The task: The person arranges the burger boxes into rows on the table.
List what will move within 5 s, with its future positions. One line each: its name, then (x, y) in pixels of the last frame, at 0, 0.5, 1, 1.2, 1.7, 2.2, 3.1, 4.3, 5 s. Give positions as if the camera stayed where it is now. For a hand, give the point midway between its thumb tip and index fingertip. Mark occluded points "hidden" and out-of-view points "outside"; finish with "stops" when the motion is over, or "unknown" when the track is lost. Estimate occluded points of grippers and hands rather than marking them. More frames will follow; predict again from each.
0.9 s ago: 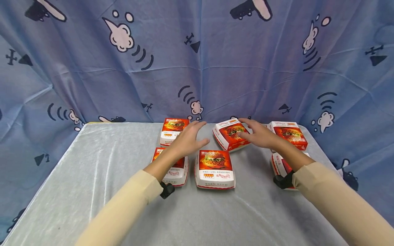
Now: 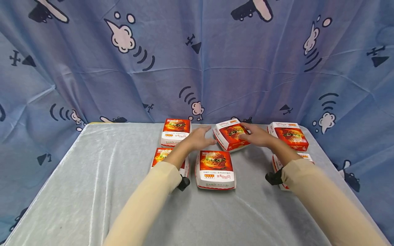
red and white burger box: (232, 134) (226, 133) (222, 132) (221, 132) (221, 133) (220, 132) stops
right hand: (245, 129) (239, 127) (235, 128) (236, 128) (236, 130) (234, 131) (235, 130) (233, 134) (235, 127)

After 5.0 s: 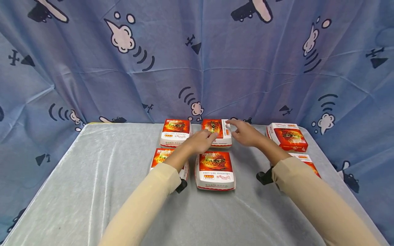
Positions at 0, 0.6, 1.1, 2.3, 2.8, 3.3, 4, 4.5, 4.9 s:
left hand: (223, 133) (225, 132) (224, 134) (222, 135) (218, 133) (217, 134) (220, 126) (245, 134) (261, 151)
right hand: (235, 127) (232, 134) (233, 127) (233, 130) (231, 131) (230, 132) (243, 129) (280, 131) (299, 140)

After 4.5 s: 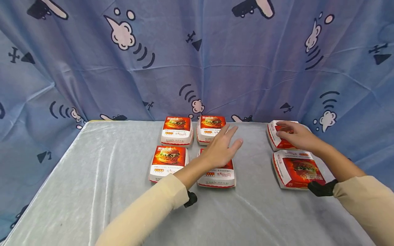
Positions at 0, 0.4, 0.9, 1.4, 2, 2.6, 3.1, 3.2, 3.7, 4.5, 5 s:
red and white burger box: (299, 169) (299, 169) (298, 169) (292, 169) (279, 168) (272, 167) (270, 166) stops
left hand: (246, 132) (261, 149) (268, 158) (273, 165) (276, 174) (278, 184) (275, 180) (274, 180) (269, 176) (275, 180) (273, 178)
right hand: (281, 129) (300, 138) (307, 151) (298, 154) (284, 152) (277, 150) (275, 149) (275, 150) (275, 151) (275, 151) (268, 148)

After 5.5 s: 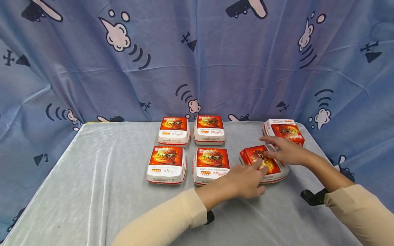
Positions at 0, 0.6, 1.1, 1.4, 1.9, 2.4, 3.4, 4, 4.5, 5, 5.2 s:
left hand: (274, 179) (268, 180) (269, 175) (266, 174) (264, 172) (264, 173) (261, 171) (260, 170) (258, 168) (259, 156) (258, 148)
right hand: (266, 147) (264, 148) (267, 149) (267, 149) (265, 146) (267, 150) (267, 151) (268, 149) (268, 150) (277, 136) (286, 128)

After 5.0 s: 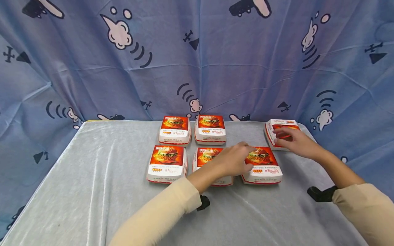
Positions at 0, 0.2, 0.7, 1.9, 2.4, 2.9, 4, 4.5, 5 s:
red and white burger box: (285, 133) (284, 134) (284, 134) (266, 131) (255, 129) (250, 129) stops
left hand: (261, 157) (259, 149) (248, 132) (242, 131) (247, 132) (250, 135) stops
right hand: (279, 137) (287, 129) (296, 125) (280, 129) (271, 130) (266, 132) (260, 133) stops

